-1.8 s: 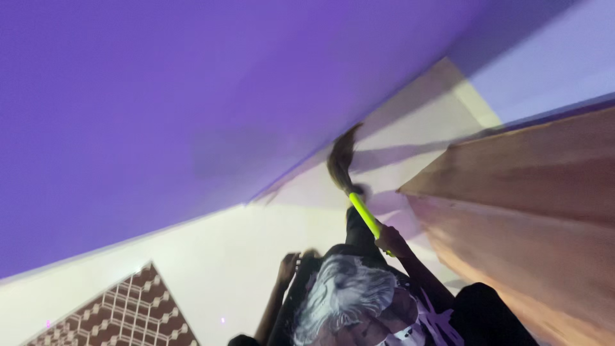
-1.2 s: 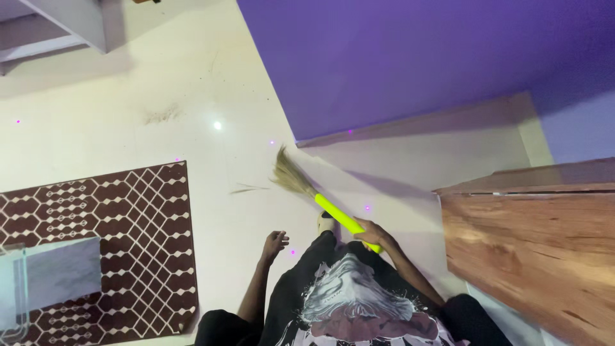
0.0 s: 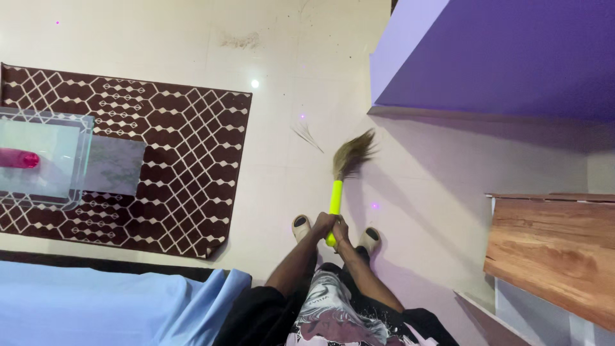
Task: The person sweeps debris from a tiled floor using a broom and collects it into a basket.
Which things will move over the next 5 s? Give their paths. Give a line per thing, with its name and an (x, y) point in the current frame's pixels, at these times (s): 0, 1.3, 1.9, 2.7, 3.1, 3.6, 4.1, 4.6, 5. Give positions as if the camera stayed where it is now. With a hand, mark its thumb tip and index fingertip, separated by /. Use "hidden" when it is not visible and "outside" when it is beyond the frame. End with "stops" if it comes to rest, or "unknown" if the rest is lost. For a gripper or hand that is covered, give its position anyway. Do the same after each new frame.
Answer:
grass broom with neon yellow handle: (338, 185) (309, 114) (279, 79) (238, 37) outside (220, 3) outside outside outside
left hand: (341, 212)/(336, 219) (348, 129)/(350, 131) (318, 95)/(318, 96) (261, 57)/(265, 64) (244, 34)/(243, 28) (239, 22)/(243, 30) (189, 4)/(188, 4) outside outside
right hand: (331, 208)/(332, 203) (345, 138)/(339, 127) (315, 104)/(312, 95) (251, 60)/(250, 59) (237, 43)/(243, 31) (232, 24)/(234, 26) (192, 19)/(196, 14) outside outside

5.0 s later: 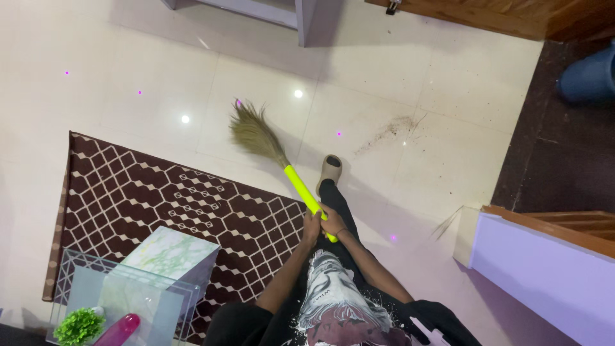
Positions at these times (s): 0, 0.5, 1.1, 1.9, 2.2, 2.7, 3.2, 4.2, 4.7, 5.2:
grass broom with neon yellow handle: (289, 170) (332, 91) (345, 1) (418, 5) (426, 5) (455, 22) (499, 49) (484, 80) (472, 113) (434, 128)
left hand: (321, 208)/(320, 202) (347, 140)/(345, 128) (350, 54)/(345, 46) (395, 43)/(396, 46) (407, 32)/(398, 42) (376, 31)/(373, 44) (414, 66)/(408, 76) (462, 124)/(449, 124) (360, 148)/(354, 155) (313, 179)/(308, 188)
right hand: (316, 215)/(316, 198) (338, 152)/(346, 135) (342, 58)/(351, 49) (382, 45)/(396, 43) (394, 30)/(407, 35) (415, 42)/(428, 51) (463, 69)/(474, 75) (467, 124)/(479, 116) (438, 166)/(457, 158) (416, 163)/(429, 158)

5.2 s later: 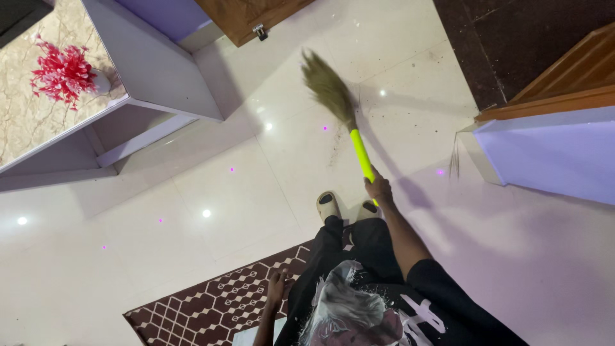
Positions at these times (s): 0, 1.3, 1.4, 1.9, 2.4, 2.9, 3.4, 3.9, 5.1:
grass broom with neon yellow handle: (355, 134) (426, 153) (396, 159) (424, 128) (412, 73) outside outside outside (414, 83)
left hand: (288, 262)/(292, 269) (341, 265)/(340, 265) (343, 261)/(342, 261) (329, 229)/(328, 232) (316, 129)/(313, 135) (406, 5)/(399, 22) outside outside (348, 34)/(349, 42)
right hand: (363, 175)/(372, 159) (440, 226)/(450, 207) (418, 230)/(424, 207) (421, 174)/(431, 163) (408, 141)/(426, 118) (420, 29)/(441, 26) outside outside (341, 50)/(348, 78)

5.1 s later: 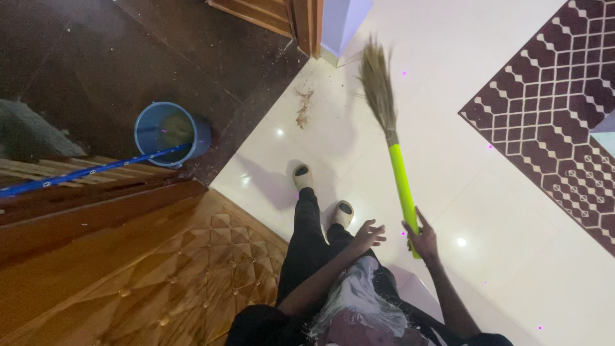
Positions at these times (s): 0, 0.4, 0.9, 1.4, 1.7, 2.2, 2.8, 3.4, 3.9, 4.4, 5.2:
grass broom with neon yellow handle: (394, 148) (395, 74) (360, 138) (316, 156) (313, 142) (267, 154) (219, 80) (214, 67) (218, 52) (327, 71) (222, 34)
left hand: (386, 223)/(377, 215) (308, 182)/(311, 183) (307, 174)/(310, 176) (331, 192)/(329, 209) (329, 189)/(330, 188) (275, 187)/(276, 190) (240, 140)/(240, 133) (234, 121)/(236, 117) (243, 89)/(245, 87) (336, 99)/(339, 120) (247, 81)/(245, 74)
right hand: (403, 224)/(416, 206) (393, 122)/(408, 103) (366, 204)/(381, 189) (315, 202)/(329, 186) (318, 199)/(327, 184) (265, 173)/(273, 161) (226, 142)/(236, 126) (232, 124)/(239, 110) (238, 93)/(243, 79) (339, 112)/(344, 114) (251, 92)/(254, 78)

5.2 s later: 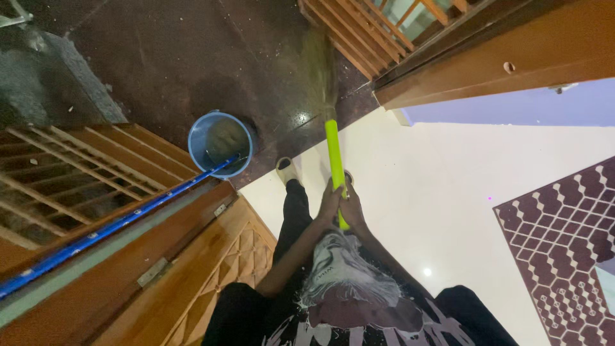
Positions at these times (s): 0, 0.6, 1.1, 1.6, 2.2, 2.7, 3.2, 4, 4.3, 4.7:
grass broom with neon yellow handle: (332, 125) (246, 111) (268, 89) (265, 61) (259, 21) outside (172, 1) (170, 78) (136, 67) (110, 39)
left hand: (342, 185)/(341, 173) (259, 158)/(259, 149) (275, 134)/(278, 126) (279, 112)/(278, 104) (282, 58)/(281, 53) (249, 18)/(249, 17) (238, 13)/(228, 24) (200, 41)/(197, 51) (171, 42)/(168, 53) (149, 31)/(141, 45)
right hand: (341, 193)/(346, 176) (256, 161)/(262, 147) (266, 135)/(272, 122) (269, 111)/(276, 96) (279, 68)/(281, 58) (235, 11)/(237, 4) (230, 15)/(224, 4) (201, 38)/(196, 47) (173, 44)/(166, 47) (147, 32)/(144, 36)

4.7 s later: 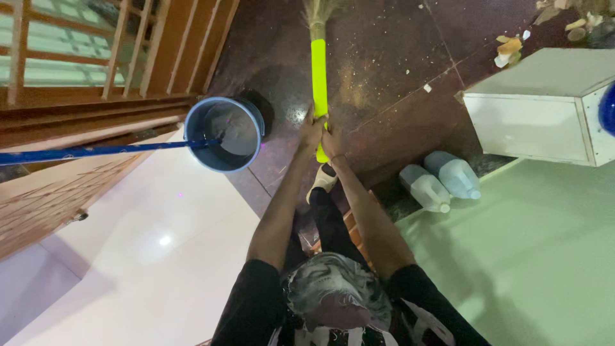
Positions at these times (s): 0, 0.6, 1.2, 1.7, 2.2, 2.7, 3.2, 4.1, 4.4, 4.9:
grass broom with neon yellow handle: (318, 58) (324, 89) (318, 186) (367, 175) (350, 136) (370, 83) outside outside outside outside
left hand: (328, 110)/(314, 92) (344, 156)/(329, 140) (381, 226)/(354, 210) (399, 213)/(395, 205) (379, 208)/(361, 186) (363, 169)/(356, 143) (335, 40)/(338, 17) outside outside outside
right hand: (322, 119)/(321, 108) (344, 163)/(346, 146) (376, 247)/(373, 221) (388, 231)/(391, 212) (375, 220)/(381, 196) (354, 173)/(365, 155) (318, 44)/(334, 32) outside outside outside

